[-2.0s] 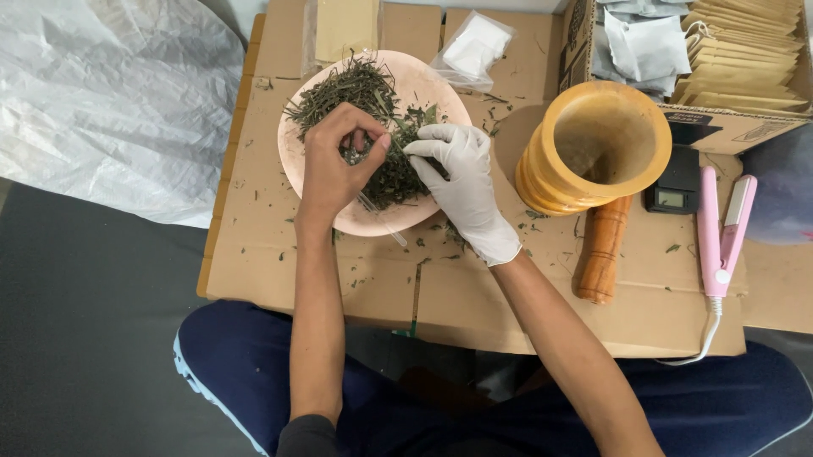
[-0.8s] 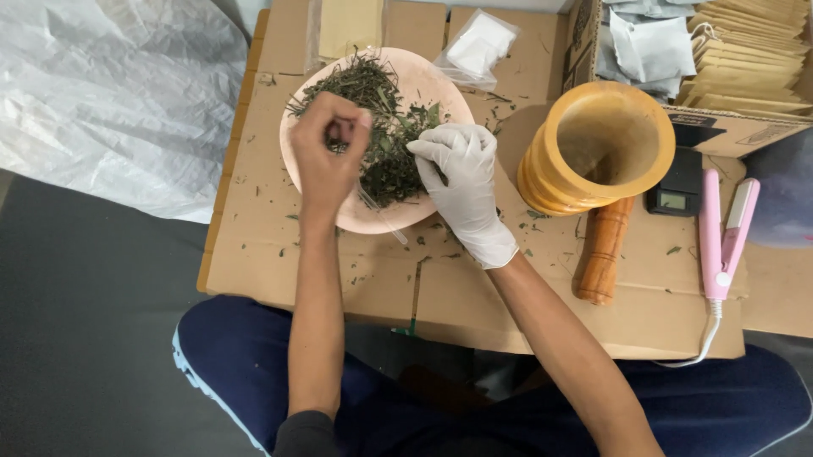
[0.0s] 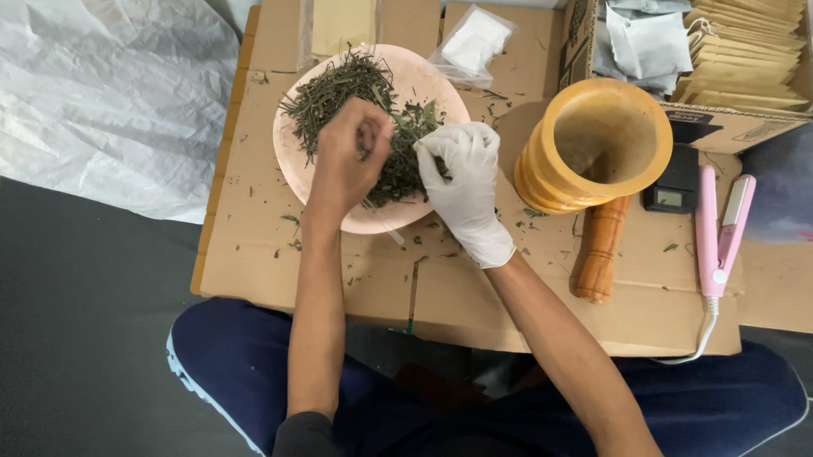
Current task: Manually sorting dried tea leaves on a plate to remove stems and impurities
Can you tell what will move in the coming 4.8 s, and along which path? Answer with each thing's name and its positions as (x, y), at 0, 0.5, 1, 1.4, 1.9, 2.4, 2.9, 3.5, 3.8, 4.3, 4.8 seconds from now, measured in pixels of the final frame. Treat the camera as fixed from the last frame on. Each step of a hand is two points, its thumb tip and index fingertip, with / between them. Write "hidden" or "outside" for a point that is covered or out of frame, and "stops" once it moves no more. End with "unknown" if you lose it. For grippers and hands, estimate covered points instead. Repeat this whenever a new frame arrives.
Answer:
left hand: (389, 129)/(389, 131) (400, 130)/(400, 130) (310, 98)/(308, 90) (325, 98)/(329, 89) (394, 160)/(405, 143) (393, 164)/(405, 147) (397, 148)/(403, 141) (398, 156)/(404, 147) (397, 154)/(404, 143) (381, 132)/(381, 128) (304, 100)/(294, 81)
right hand: (417, 141)/(417, 146) (416, 143)/(410, 131) (424, 142)/(414, 110) (420, 168)/(402, 123) (444, 160)/(415, 105) (445, 157)/(417, 108) (423, 148)/(407, 123) (423, 141)/(417, 139) (431, 132)/(424, 130) (429, 132)/(423, 134) (429, 142)/(417, 134)

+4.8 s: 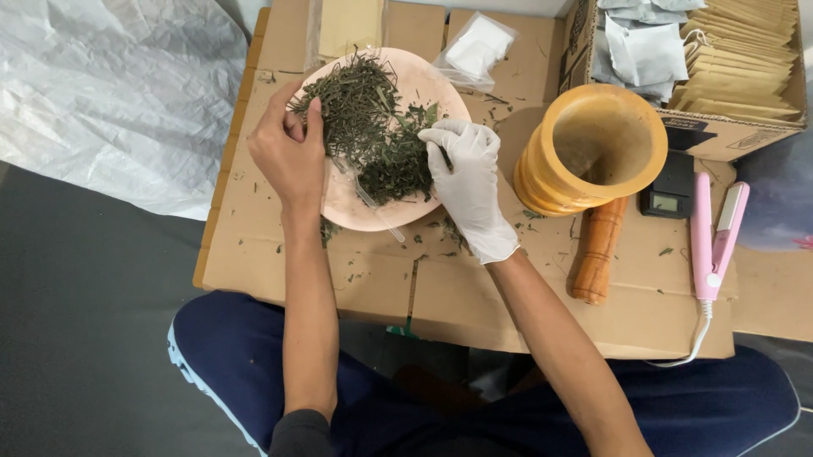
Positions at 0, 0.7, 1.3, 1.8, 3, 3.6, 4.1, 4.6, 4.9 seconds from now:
left hand: (312, 98)/(303, 80) (382, 129)/(385, 123) (400, 154)/(406, 147) (404, 160)/(410, 149) (296, 109)/(297, 105) (366, 116)/(369, 116) (406, 145)/(414, 137) (411, 143)/(413, 141) (405, 140)/(406, 141)
right hand: (432, 143)/(420, 134) (410, 167)/(416, 156) (411, 152)/(409, 144) (415, 149)/(413, 148) (424, 166)/(408, 159) (419, 151)/(409, 126) (424, 138)/(422, 138) (435, 140)/(433, 137) (427, 138)/(432, 135)

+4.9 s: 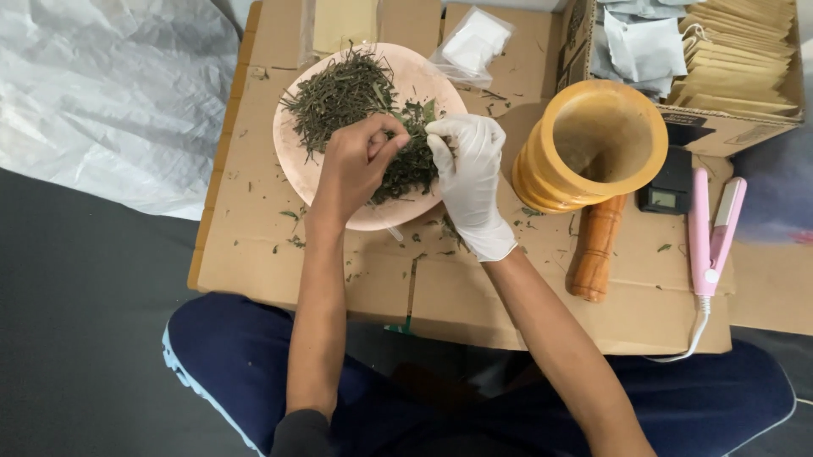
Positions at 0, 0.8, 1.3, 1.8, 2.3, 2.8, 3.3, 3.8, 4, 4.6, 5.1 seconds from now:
left hand: (404, 138)/(406, 139) (392, 135)/(395, 133) (410, 144)/(411, 143) (334, 98)/(336, 99) (292, 106)/(293, 106) (304, 97)/(306, 104) (397, 146)/(389, 141) (396, 147)/(393, 144) (395, 147)/(393, 144) (397, 146)/(399, 146) (401, 145)/(404, 146)
right hand: (427, 136)/(432, 133) (419, 136)/(428, 134) (420, 138)/(433, 143) (436, 128)/(447, 132) (412, 149)/(412, 145) (386, 172)/(376, 154) (403, 148)/(401, 146) (410, 145)/(408, 137) (415, 143)/(412, 132) (414, 143)/(420, 150) (412, 141)/(413, 139)

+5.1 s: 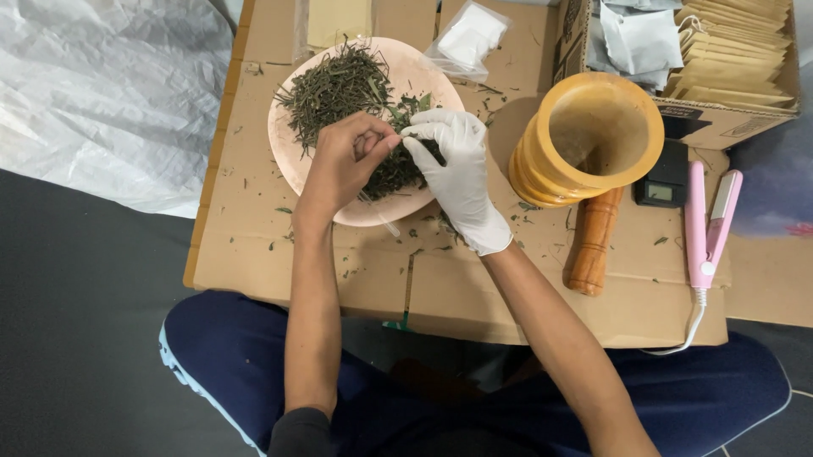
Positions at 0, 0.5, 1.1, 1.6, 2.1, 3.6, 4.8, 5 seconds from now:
left hand: (394, 139)/(397, 141) (394, 139)/(396, 144) (386, 131)/(384, 134) (284, 99)/(283, 104) (277, 95)/(281, 91) (387, 127)/(386, 128) stops
right hand: (404, 135)/(406, 133) (414, 132)/(408, 133) (416, 134)/(412, 119) (431, 143)/(415, 120) (397, 179)/(402, 161) (417, 146)/(411, 140) (404, 140)/(404, 141) (402, 144)/(404, 144)

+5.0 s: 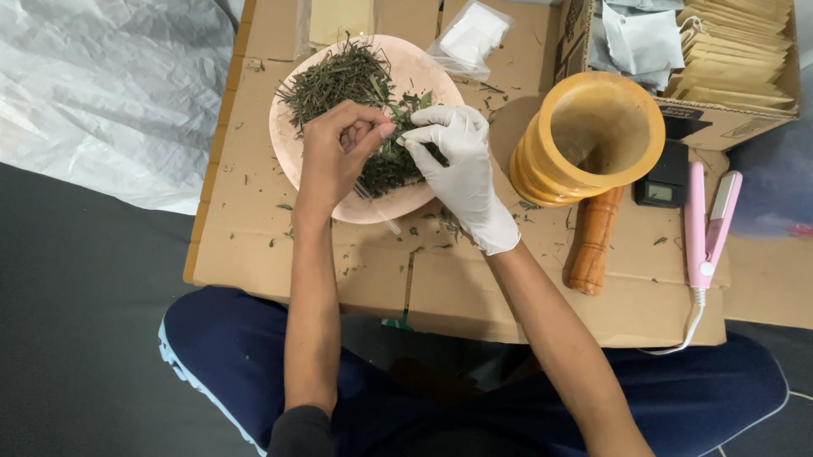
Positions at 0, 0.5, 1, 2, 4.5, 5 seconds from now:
left hand: (391, 126)/(392, 125) (396, 136)/(401, 131) (395, 136)/(398, 133) (378, 114)/(384, 115) unknown
right hand: (404, 141)/(406, 141) (398, 151)/(398, 152) (414, 134)/(405, 144) (402, 148)/(406, 143) (425, 134)/(412, 122) (421, 140)/(408, 123)

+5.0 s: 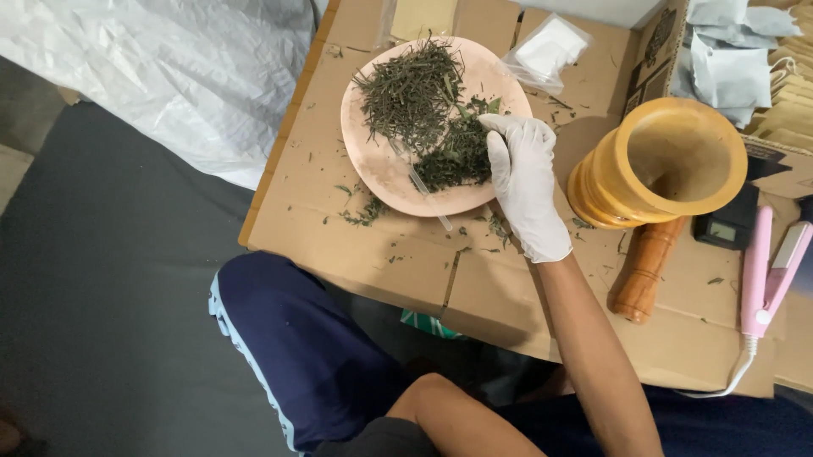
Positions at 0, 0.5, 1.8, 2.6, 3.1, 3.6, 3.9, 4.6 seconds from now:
right hand: (492, 137)/(480, 120) (501, 133)/(486, 119) (492, 122)/(496, 105) (503, 121)/(500, 117) (505, 122)/(500, 114) (508, 119)/(503, 112) (502, 121)/(502, 122) (502, 129)/(489, 113)

